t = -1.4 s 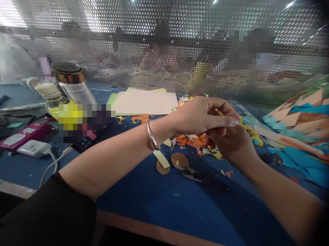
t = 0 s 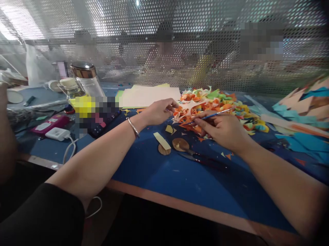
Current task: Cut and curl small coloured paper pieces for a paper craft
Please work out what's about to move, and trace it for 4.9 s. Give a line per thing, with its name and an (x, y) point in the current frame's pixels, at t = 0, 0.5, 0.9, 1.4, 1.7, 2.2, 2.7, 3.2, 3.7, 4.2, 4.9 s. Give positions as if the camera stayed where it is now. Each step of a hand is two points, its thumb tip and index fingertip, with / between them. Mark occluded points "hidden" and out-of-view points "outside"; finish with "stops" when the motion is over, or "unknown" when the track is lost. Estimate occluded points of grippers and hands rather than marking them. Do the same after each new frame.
thin blue curling tool with metal tip: (214, 115) (211, 143) (210, 145) (208, 147) stops
small pale yellow paper cutout: (169, 129) (171, 129) (181, 121) (193, 120) (193, 120) (194, 121) (197, 123) (196, 125) stops
left hand: (172, 115)/(178, 110) (166, 131)/(169, 129) (178, 122)/(178, 119) (195, 123)/(189, 120) (196, 124)/(191, 113) (198, 127)/(191, 120) (200, 130)/(193, 123) (199, 133)/(193, 125) (193, 128)/(194, 124) (194, 124)/(190, 121) (191, 121)/(190, 117)
right hand: (194, 119)/(195, 128) (198, 135)/(188, 134) (195, 126)/(189, 126) (194, 122)/(194, 124) (193, 122)/(193, 124) (196, 123)/(193, 125) (199, 125)/(196, 128) (198, 126)/(197, 129) stops

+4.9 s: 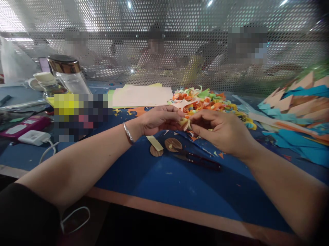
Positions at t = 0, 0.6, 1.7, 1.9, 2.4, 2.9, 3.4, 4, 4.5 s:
small pale yellow paper cutout: (186, 124) (184, 128) (187, 124) (187, 122) (190, 122) (189, 123) (189, 123) (189, 120) (191, 116)
left hand: (183, 120)/(182, 117) (184, 125)/(181, 122) (177, 117)/(182, 112) (178, 117)/(184, 117) (188, 125)/(187, 122) (191, 125)/(186, 120) (189, 127)/(187, 120) (184, 120)/(185, 110) (186, 117)/(186, 118)
right hand: (188, 126)/(188, 128) (186, 130)/(181, 122) (184, 126)/(187, 126) (185, 125)/(189, 125) (189, 124)/(190, 125) (188, 124)/(190, 125) (189, 126)/(189, 126) (187, 124)/(189, 122) (192, 119)/(192, 118)

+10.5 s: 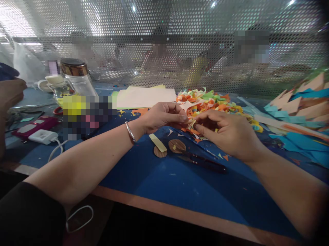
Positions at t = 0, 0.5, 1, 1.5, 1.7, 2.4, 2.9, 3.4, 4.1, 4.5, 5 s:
left hand: (193, 121)/(185, 118) (191, 126)/(188, 120) (184, 124)/(188, 123) (191, 123)/(190, 121) (187, 122)/(188, 122) (190, 126)/(188, 122) (185, 126)/(186, 124) (186, 129)/(186, 127) (185, 127)/(188, 121) stops

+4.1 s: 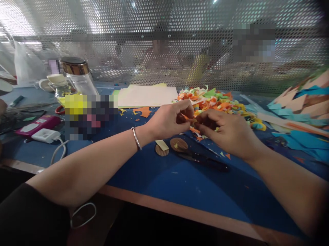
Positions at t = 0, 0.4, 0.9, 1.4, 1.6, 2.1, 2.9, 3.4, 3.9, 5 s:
left hand: (187, 126)/(190, 119) (188, 125)/(189, 121) (189, 124)/(188, 121) (185, 128)/(187, 125) (187, 126)/(188, 123) (189, 125)/(190, 123) (187, 126)/(189, 125) stops

